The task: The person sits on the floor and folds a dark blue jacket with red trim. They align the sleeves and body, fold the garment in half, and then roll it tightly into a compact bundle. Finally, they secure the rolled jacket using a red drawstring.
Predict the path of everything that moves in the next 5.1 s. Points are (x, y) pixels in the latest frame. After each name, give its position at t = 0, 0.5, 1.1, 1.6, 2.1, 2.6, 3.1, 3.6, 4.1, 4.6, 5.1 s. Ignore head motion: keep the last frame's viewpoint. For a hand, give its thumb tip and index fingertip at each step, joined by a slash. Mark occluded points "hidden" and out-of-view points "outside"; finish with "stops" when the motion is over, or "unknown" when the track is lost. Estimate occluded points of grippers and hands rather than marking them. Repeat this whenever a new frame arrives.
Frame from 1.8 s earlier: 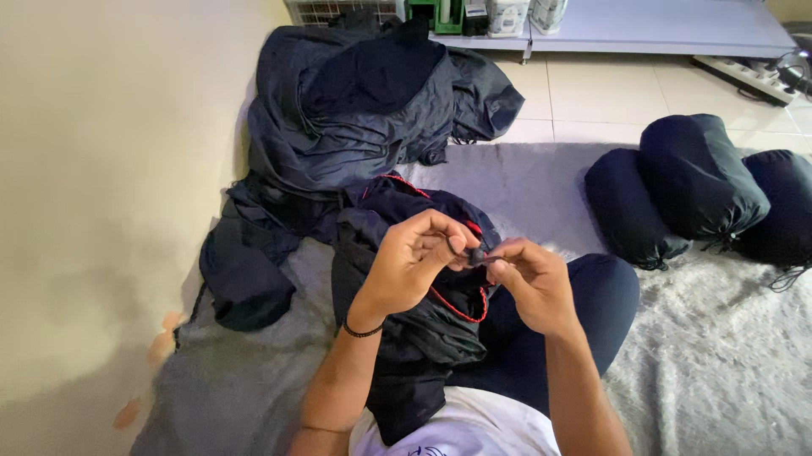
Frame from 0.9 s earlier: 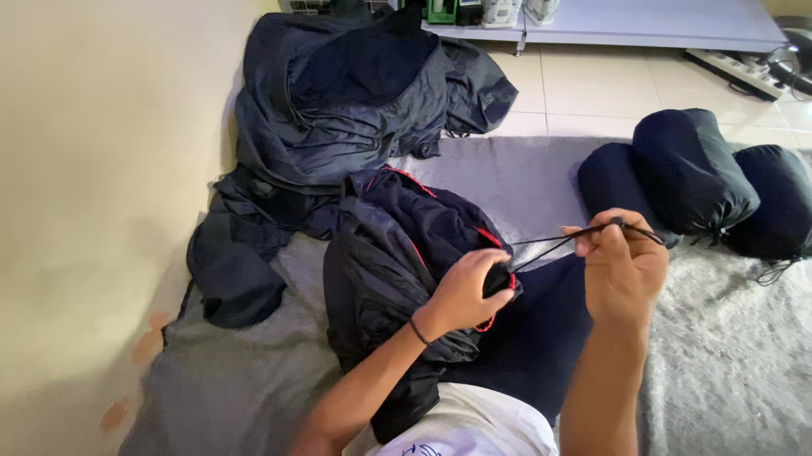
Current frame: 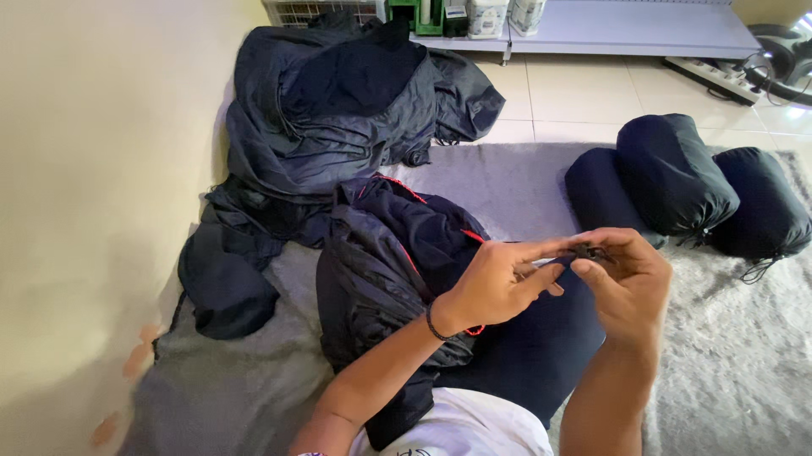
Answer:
left hand: (561, 276)/(579, 246) (554, 268)/(563, 258) (554, 266)/(553, 261) (577, 272)/(580, 245) (572, 260)/(568, 244) (564, 258)/(564, 232) (529, 252)/(529, 274) (519, 278)/(524, 288) (530, 277)/(527, 276) (519, 284)/(520, 284) (507, 246)/(511, 254)
right hand: (574, 265)/(588, 247) (561, 268)/(582, 257) (570, 269)/(575, 239) (578, 255)/(580, 253) (586, 241)/(581, 249) (596, 237)/(593, 249) (515, 269)/(522, 269) (498, 291)/(504, 288) (531, 271)/(530, 259) (520, 287)/(520, 267) (509, 253)/(517, 230)

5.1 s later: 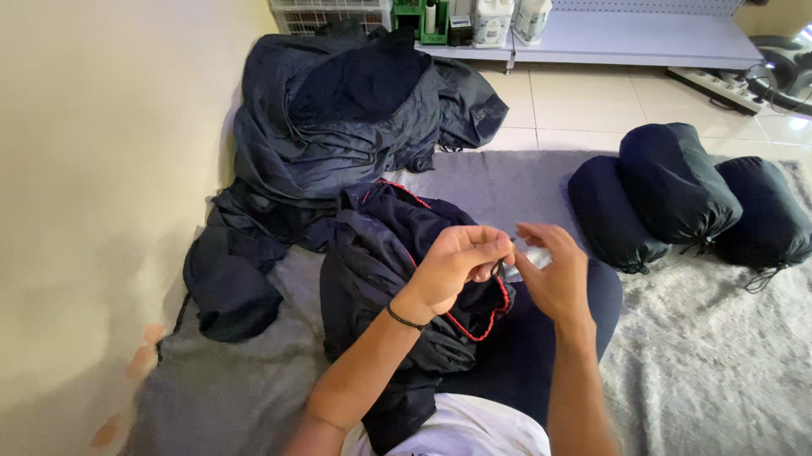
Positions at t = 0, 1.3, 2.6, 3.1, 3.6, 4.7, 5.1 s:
left hand: (511, 247)/(515, 255) (522, 271)/(514, 268) (511, 252)/(496, 247) (520, 264)/(507, 259) (506, 248)/(504, 250) (512, 253)/(506, 255) (514, 255)/(507, 257)
right hand: (513, 255)/(520, 233) (529, 249)/(523, 248) (517, 262)/(512, 263) (519, 260)/(517, 264) (507, 266)/(511, 261) (523, 258)/(521, 259) (520, 261)/(518, 264)

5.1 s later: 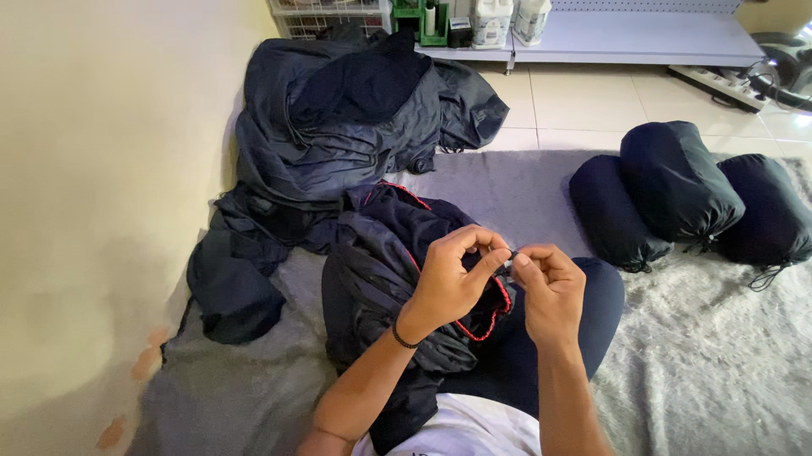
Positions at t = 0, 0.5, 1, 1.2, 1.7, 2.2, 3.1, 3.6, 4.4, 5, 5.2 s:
left hand: (513, 255)/(505, 258) (512, 255)/(507, 259) (510, 255)/(506, 260) (507, 251)/(504, 261) (511, 261)/(504, 263) (515, 264)/(520, 281) (504, 271)/(498, 273) (501, 268)/(498, 268) (489, 262)/(485, 261) (488, 259)/(488, 262) (485, 256)/(488, 259)
right hand: (519, 261)/(517, 265) (518, 260)/(521, 264) (522, 262)/(516, 270) (518, 265)/(511, 270) (533, 263)/(525, 266) (499, 281)/(510, 279) (510, 264)/(507, 258) (514, 262)/(514, 268) (494, 268)/(500, 271) (498, 260)/(504, 251) (493, 261)/(494, 251)

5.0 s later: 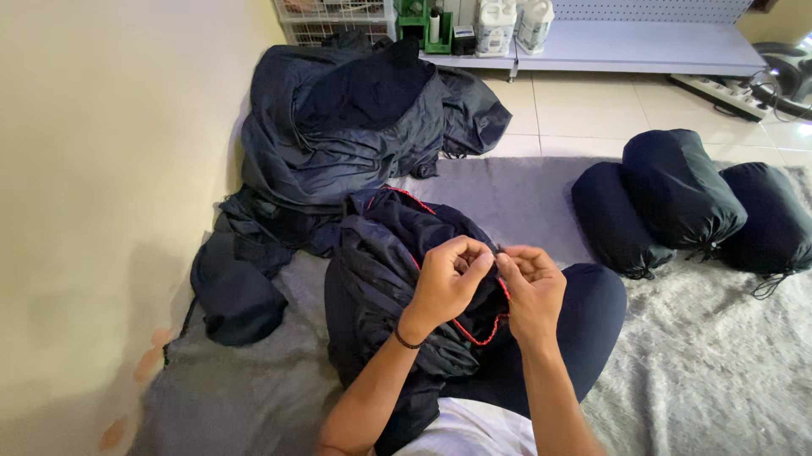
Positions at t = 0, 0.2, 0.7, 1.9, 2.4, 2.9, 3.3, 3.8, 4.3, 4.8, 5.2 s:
left hand: (491, 261)/(491, 265) (488, 259)/(491, 262) (485, 259)/(484, 261) (493, 274)/(498, 272) (499, 275)/(506, 273) (499, 282)/(500, 275) (497, 280)/(500, 276) (498, 274)/(496, 271) (494, 271)/(491, 267) (490, 279)/(490, 276) (490, 280)/(491, 277)
right hand: (501, 263)/(507, 255) (497, 265)/(498, 254) (494, 265)/(498, 260) (503, 277)/(507, 281) (511, 281)/(511, 284) (515, 280)/(512, 285) (513, 285)/(509, 287) (509, 279)/(507, 277) (499, 279)/(506, 276) (496, 278)/(502, 271) (506, 280)/(510, 275)

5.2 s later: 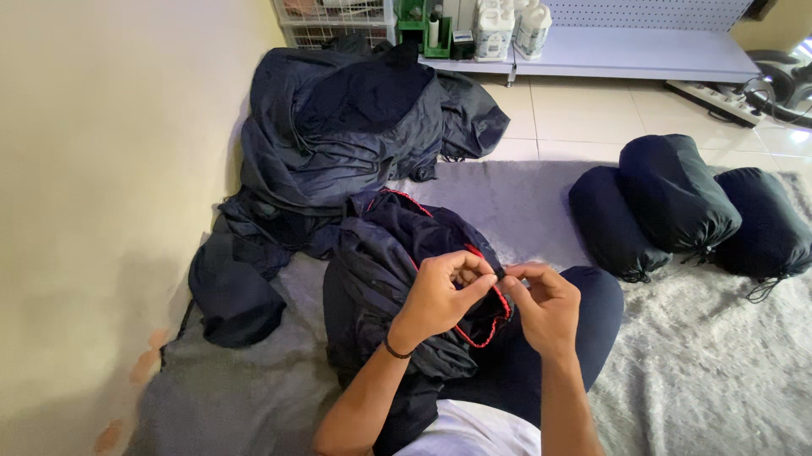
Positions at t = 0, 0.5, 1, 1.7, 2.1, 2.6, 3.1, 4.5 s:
right hand: (507, 284)/(511, 278) (498, 290)/(507, 284) (499, 287)/(503, 280) (497, 290)/(499, 281) (499, 282)/(501, 278) (495, 287)/(501, 282) (498, 291)/(503, 287) (494, 294)/(499, 288)

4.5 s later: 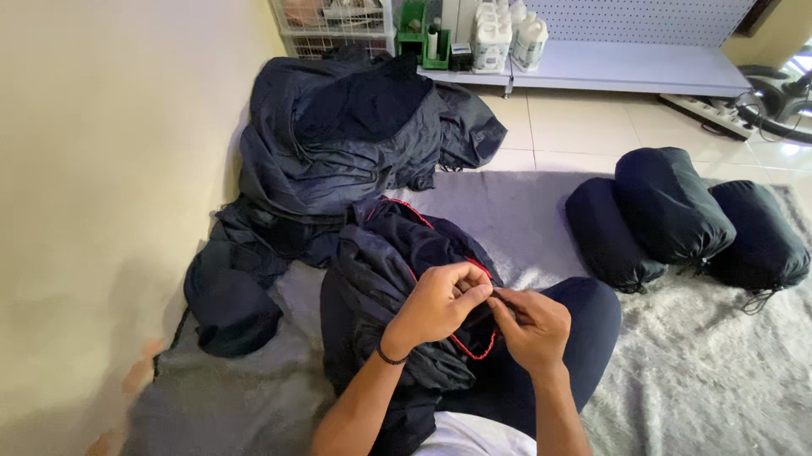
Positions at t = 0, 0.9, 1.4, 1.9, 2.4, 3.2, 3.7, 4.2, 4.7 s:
left hand: (490, 293)/(489, 299) (478, 286)/(476, 290) (525, 317)/(530, 285) (522, 292)/(519, 278) (530, 300)/(518, 274) (519, 298)/(520, 264) (522, 277)/(506, 255) (511, 258)/(494, 239) (478, 296)/(468, 288)
right hand: (492, 304)/(497, 298) (489, 304)/(492, 303) (541, 283)/(546, 285) (542, 279)/(550, 274) (480, 290)/(492, 306) (508, 294)/(512, 304) (490, 292)/(510, 292) (516, 267)/(507, 268) (483, 261)/(488, 275)

